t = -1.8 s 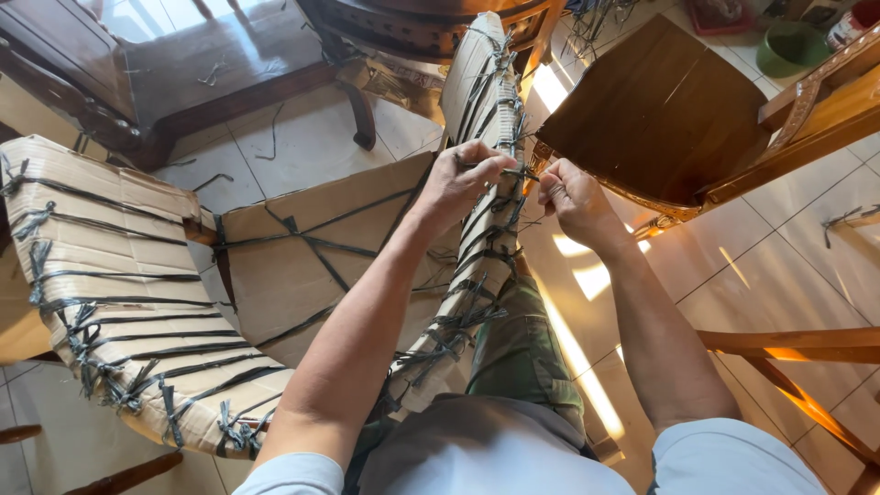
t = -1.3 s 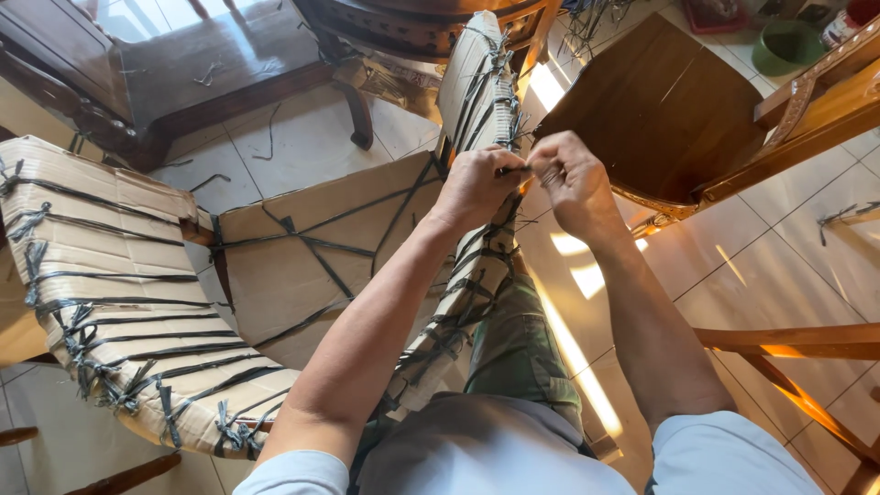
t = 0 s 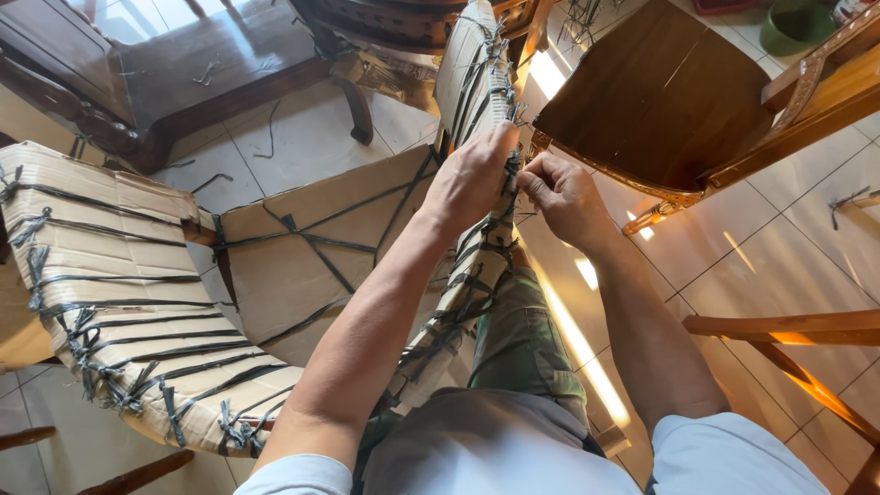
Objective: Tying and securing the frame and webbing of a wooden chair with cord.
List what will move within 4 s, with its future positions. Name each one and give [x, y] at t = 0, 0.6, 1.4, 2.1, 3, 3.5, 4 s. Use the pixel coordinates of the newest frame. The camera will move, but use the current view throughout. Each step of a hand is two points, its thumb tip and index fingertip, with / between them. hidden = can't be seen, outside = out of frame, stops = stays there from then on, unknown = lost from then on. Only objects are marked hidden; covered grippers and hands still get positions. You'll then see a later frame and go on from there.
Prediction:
short black plastic cord: [514, 168] [518, 145] [525, 140] hidden [509, 135] hidden hidden
long black plastic cord: [311, 320] [311, 320] [311, 320] [311, 320] [311, 320] [311, 320] [359, 270]
left hand: [498, 162]/[512, 145] [511, 151]/[514, 156] [510, 145]/[491, 118] [569, 165]/[579, 91] [145, 199]/[143, 188] unknown
right hand: [521, 176]/[522, 188] [515, 154]/[503, 156] [550, 149]/[542, 141] unknown

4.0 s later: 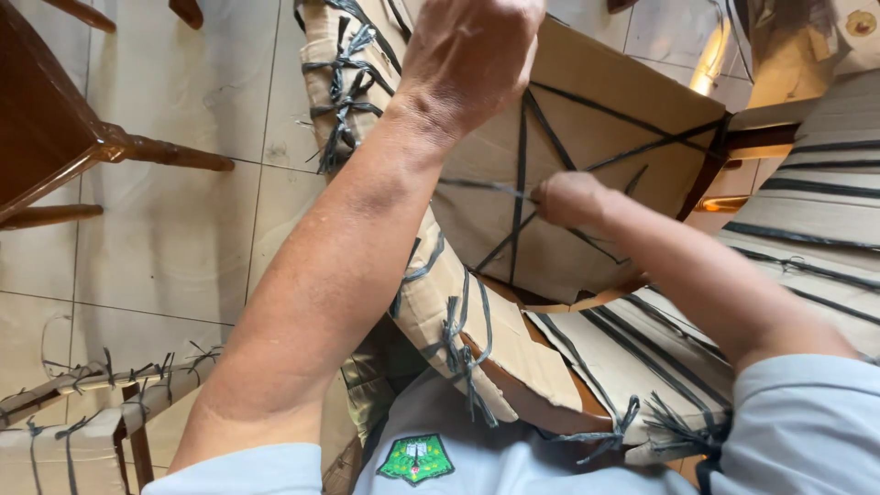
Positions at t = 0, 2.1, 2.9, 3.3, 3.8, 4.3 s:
long black plastic cord: [536, 197] hidden [544, 197] [419, 261] [299, 356] outside
left hand: [521, 13]/[527, 18] [473, 55]/[470, 60] [220, 103]/[258, 113] [454, 225]/[456, 202] [349, 281]/[362, 283] [204, 432]/[229, 434]
right hand: [542, 204]/[549, 206] [571, 111]/[566, 123] [541, 172]/[540, 173] [479, 191]/[486, 183] [516, 176]/[530, 174] [433, 233]/[466, 242]

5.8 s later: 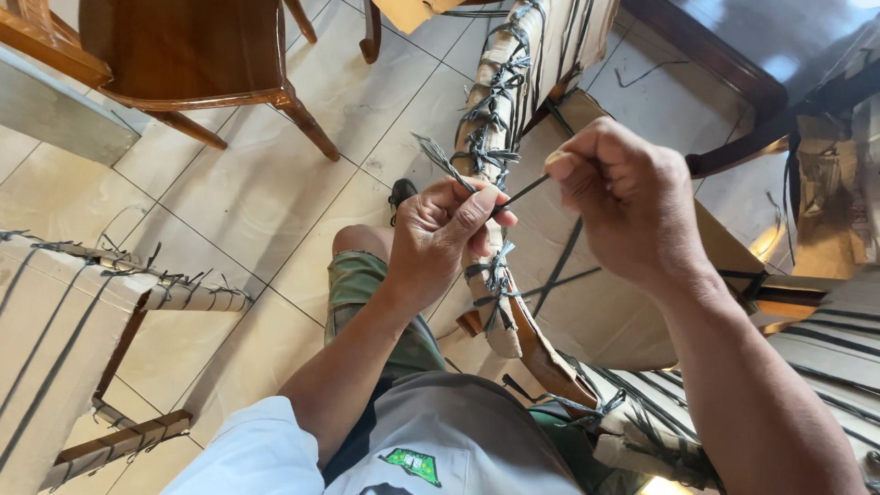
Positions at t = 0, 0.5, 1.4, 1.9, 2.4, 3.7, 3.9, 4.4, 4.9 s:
long black plastic cord: [514, 198] [547, 181] [486, 207] [463, 215] [487, 225] [507, 229] [498, 230] [502, 232] [516, 230]
left hand: [486, 201]/[498, 200] [483, 205]/[497, 208] [478, 198]/[478, 211] [464, 180]/[468, 214] [515, 261]/[478, 238] [452, 236]/[442, 248] [440, 267]/[443, 248] [429, 267]/[412, 285] [456, 221]/[455, 246]
right hand: [552, 164]/[562, 177] [685, 82]/[694, 113] [494, 222]/[498, 185] [486, 227]/[476, 218] [495, 222]/[493, 238] [568, 198]/[565, 213] [559, 194]/[561, 199] [561, 192]/[561, 199] [561, 211]/[560, 224]

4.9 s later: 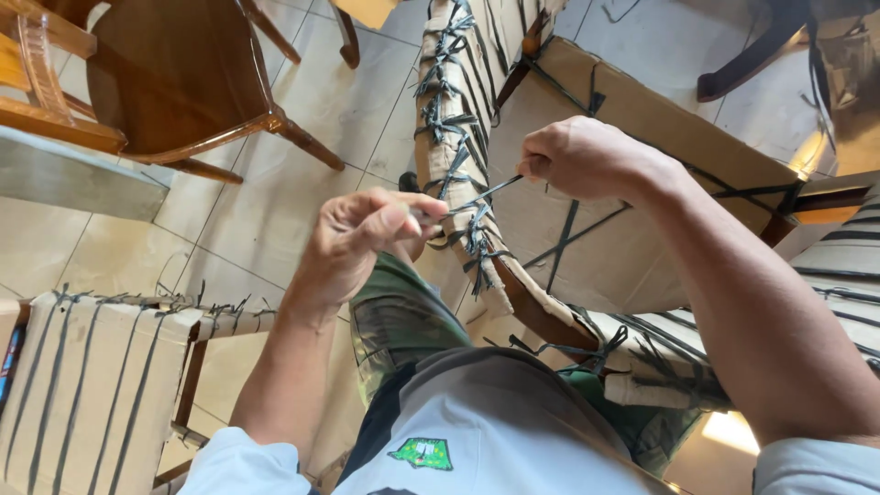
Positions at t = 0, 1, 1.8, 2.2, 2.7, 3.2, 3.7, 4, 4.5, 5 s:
long black plastic cord: [478, 199] [483, 152] [440, 166] [434, 173] [441, 180] [449, 193] [451, 193] stops
left hand: [401, 208]/[408, 232] [488, 191]/[485, 197] [459, 177]/[447, 168] [440, 183]/[417, 153] [445, 206]/[415, 151] [449, 197]/[448, 193] [466, 201]/[455, 200] [458, 210]/[450, 220] [454, 226]/[450, 236] [444, 235]/[444, 249]
right hand: [530, 166]/[536, 180] [533, 82]/[530, 40] [461, 192]/[452, 166] [456, 188]/[451, 180] [475, 196]/[471, 196] [465, 197]/[464, 206] [465, 199]/[464, 204] [474, 192]/[467, 189] [473, 164]/[486, 156] [474, 163]/[486, 160]

